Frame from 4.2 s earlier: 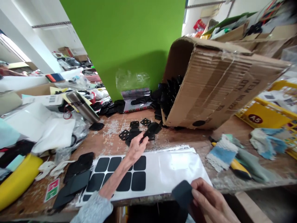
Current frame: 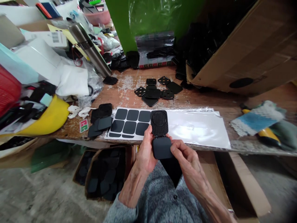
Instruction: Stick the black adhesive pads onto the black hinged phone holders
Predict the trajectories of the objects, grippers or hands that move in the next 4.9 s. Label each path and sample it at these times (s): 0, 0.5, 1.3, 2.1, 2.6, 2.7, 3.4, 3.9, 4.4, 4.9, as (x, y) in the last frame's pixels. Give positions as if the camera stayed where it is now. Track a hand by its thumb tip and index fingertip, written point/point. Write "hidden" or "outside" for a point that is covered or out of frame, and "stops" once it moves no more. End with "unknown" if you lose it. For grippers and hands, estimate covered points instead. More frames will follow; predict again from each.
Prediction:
black hinged phone holder: (161, 136) (160, 136) (158, 136) (127, 109) (121, 108) stops
black square adhesive pad: (162, 148) (161, 148) (159, 148) (126, 119) (116, 114) stops
black square adhesive pad: hidden hidden hidden (154, 131) (154, 131) (154, 131) (154, 131) (155, 131) (191, 121) (198, 113)
left hand: (152, 126)/(167, 129) (152, 127)/(165, 129) (149, 128)/(164, 130) (126, 105)/(126, 105) (145, 123)/(149, 116) (145, 123)/(148, 116) (145, 123)/(146, 116) (145, 123)/(146, 116) (156, 97)/(161, 87) (154, 99)/(157, 89)
right hand: (174, 147)/(174, 152) (172, 146)/(170, 150) (169, 149)/(170, 152) (168, 132)/(162, 130) (156, 128)/(151, 124) (156, 126)/(152, 125) (156, 126)/(151, 124) (164, 129)/(158, 129) (203, 120)/(199, 115) (212, 114)/(207, 113)

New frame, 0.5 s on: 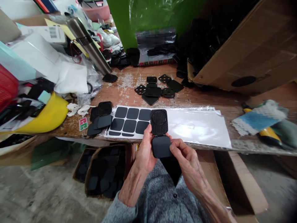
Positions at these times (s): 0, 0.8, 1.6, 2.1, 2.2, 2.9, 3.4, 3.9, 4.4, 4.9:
black hinged phone holder: (160, 134) (158, 135) (127, 107) (121, 106) stops
black hinged phone holder: (160, 92) (160, 92) (160, 92) (160, 92) (160, 92) (160, 92) (160, 92) (162, 91) (157, 90) (165, 123)
black square adhesive pad: (161, 147) (159, 147) (126, 117) (116, 112) stops
black square adhesive pad: hidden hidden (154, 130) (154, 130) (154, 130) (154, 130) (155, 130) (192, 120) (199, 112) (174, 105)
left hand: (152, 125)/(166, 127) (149, 126)/(165, 128) (126, 103)/(126, 103) (145, 122)/(149, 115) (145, 122)/(148, 114) (145, 121)/(146, 114) (145, 122)/(146, 115) (157, 95)/(162, 85) (155, 97)/(158, 87) (162, 111)/(163, 110)
right hand: (173, 145)/(170, 149) (169, 148)/(170, 151) (168, 131)/(162, 129) (157, 126)/(152, 123) (156, 125)/(152, 123) (157, 125)/(152, 122) (164, 127)/(158, 128) (205, 119)/(201, 114) (214, 112)/(209, 112) (182, 109)/(177, 105)

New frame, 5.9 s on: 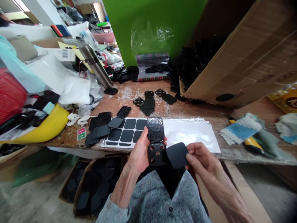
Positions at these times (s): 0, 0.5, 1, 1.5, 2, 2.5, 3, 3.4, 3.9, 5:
black hinged phone holder: (156, 142) (158, 144) (159, 144) (158, 146) (157, 146) (156, 146) (126, 122) (115, 112) (117, 108) (117, 108)
black square adhesive pad: (177, 155) (167, 159) (161, 158) (160, 158) (159, 159) (158, 158) (124, 133) (120, 123) (115, 113) (115, 113)
left hand: (148, 128)/(164, 135) (150, 130)/(166, 137) (151, 131)/(164, 134) (150, 132)/(163, 134) (149, 132)/(163, 136) (147, 133)/(160, 138) (129, 117)/(129, 117) (128, 116)/(127, 111) (151, 133)/(149, 122) (151, 132)/(149, 122)
right hand: (189, 154)/(188, 153) (178, 155)/(176, 161) (172, 156)/(172, 160) unknown

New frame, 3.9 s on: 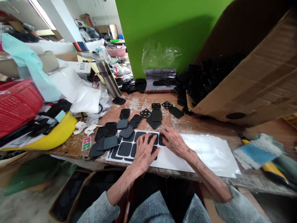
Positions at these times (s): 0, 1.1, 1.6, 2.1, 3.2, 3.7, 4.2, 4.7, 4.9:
black hinged phone holder: (156, 111) (156, 111) (156, 111) (157, 109) (160, 149) (166, 158) (168, 160) stops
black square adhesive pad: (163, 140) (163, 139) (188, 143) (195, 152) (189, 156) (179, 177) (172, 176) stops
left hand: (159, 148)/(157, 136) (159, 148)/(157, 135) (159, 141)/(157, 132) (164, 114)/(158, 105) (154, 136)/(165, 140) (160, 143)/(174, 150) (159, 145)/(173, 150) (159, 146)/(171, 148) (159, 146)/(171, 148)
right hand: (165, 138)/(160, 136) (164, 135)/(159, 135) (191, 143)/(188, 144) (203, 156)/(199, 159) (201, 158)/(199, 155) (192, 173)/(189, 179) unknown

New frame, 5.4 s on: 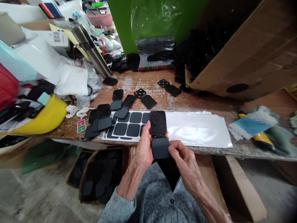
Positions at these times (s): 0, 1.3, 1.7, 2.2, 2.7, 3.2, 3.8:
black hinged phone holder: (159, 136) (107, 106) (111, 106) stops
black square adhesive pad: (161, 148) (108, 113) (111, 112) stops
black square adhesive pad: (145, 132) (145, 132) (145, 132) (145, 132) (145, 131) (154, 127) (180, 121)
left hand: (150, 122)/(164, 125) (110, 103)/(107, 97) (136, 128)/(140, 120) (136, 126)/(139, 119) (137, 125)/(139, 120) (136, 126)/(138, 120) (141, 99)/(150, 95)
right hand: (171, 146)/(170, 151) (158, 132)/(151, 131) (147, 128)/(142, 126) (147, 127)/(144, 126) (146, 128)/(142, 127) (162, 124)/(160, 124) (189, 121)/(187, 121)

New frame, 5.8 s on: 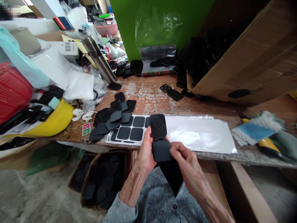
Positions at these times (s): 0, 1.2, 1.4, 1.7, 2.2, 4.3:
black hinged phone holder: (160, 139) (158, 139) (156, 139) (134, 112) (129, 109) hidden
black square adhesive pad: (162, 151) (160, 150) (158, 151) (132, 123) (123, 116) hidden
left hand: (151, 127)/(166, 132) (149, 128)/(165, 131) (148, 127)/(160, 130) (135, 108)/(136, 110) (143, 119)/(145, 115) (164, 93)/(171, 89)
right hand: (173, 147)/(172, 152) (169, 150)/(170, 151) (167, 147)/(166, 147) (180, 144)/(178, 135) (168, 129)/(162, 128) unknown

